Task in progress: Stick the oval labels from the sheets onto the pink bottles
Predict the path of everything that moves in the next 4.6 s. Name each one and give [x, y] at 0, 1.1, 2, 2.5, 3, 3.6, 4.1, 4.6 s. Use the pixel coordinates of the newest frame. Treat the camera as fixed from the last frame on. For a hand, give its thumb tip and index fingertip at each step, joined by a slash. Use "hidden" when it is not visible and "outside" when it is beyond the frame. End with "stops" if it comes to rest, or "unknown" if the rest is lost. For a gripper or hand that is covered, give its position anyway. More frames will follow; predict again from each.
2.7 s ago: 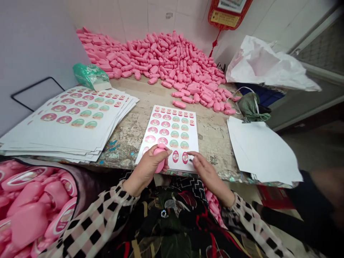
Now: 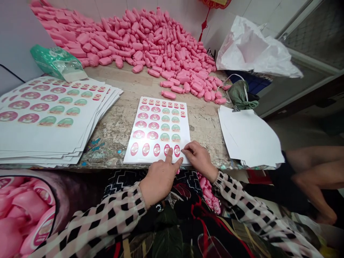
pink plastic bottle: [177, 171] [177, 172] [177, 171] [176, 171] [163, 158] [161, 155] stops
pink oval label: [177, 150] [177, 150] [177, 150] [180, 146] [183, 142] [163, 156] [163, 154] [165, 154]
left hand: [173, 173]/[181, 158] [173, 174]/[181, 159] [175, 175]/[183, 156] [174, 175]/[182, 158] [162, 142]/[174, 145] [157, 138]/[169, 140] [155, 137]/[169, 140] [173, 157]/[172, 143]
right hand: [185, 151]/[185, 152] [184, 149]/[184, 150] [181, 148]/[184, 150] [184, 144]/[188, 147] [188, 143]/[189, 144] [170, 152]/[173, 155] [168, 153]/[171, 154] [172, 153]/[174, 154]

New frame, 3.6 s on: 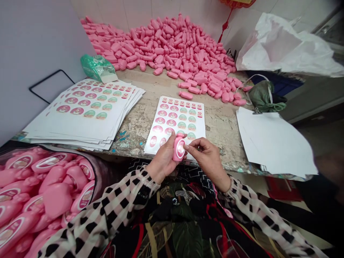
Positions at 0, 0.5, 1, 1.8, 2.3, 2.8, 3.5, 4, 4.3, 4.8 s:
pink plastic bottle: [179, 148] [179, 147] [180, 149] [212, 155] hidden hidden hidden hidden hidden hidden
pink oval label: [181, 149] [180, 147] [183, 148] [214, 159] hidden hidden hidden hidden hidden hidden
pink plastic bottle: [186, 95] [186, 95] [186, 95] [186, 95] [186, 95] [186, 95] [186, 95] [183, 94] [185, 91] [181, 135]
left hand: [177, 132]/[186, 136] [175, 131]/[186, 135] [191, 151]/[189, 139] [204, 179]/[204, 154] [206, 175]/[207, 166] [202, 172]/[204, 164] [160, 141]/[158, 131] [160, 144]/[158, 134] [161, 143]/[159, 134] [159, 142]/[157, 132]
right hand: [188, 146]/[190, 149] [186, 147]/[188, 149] [189, 148]/[190, 149] [218, 152]/[214, 149] [224, 198]/[228, 200] [224, 203]/[219, 200] [196, 128]/[194, 126] [187, 96]/[184, 95] [185, 92]/[186, 92] [184, 132]/[183, 131]

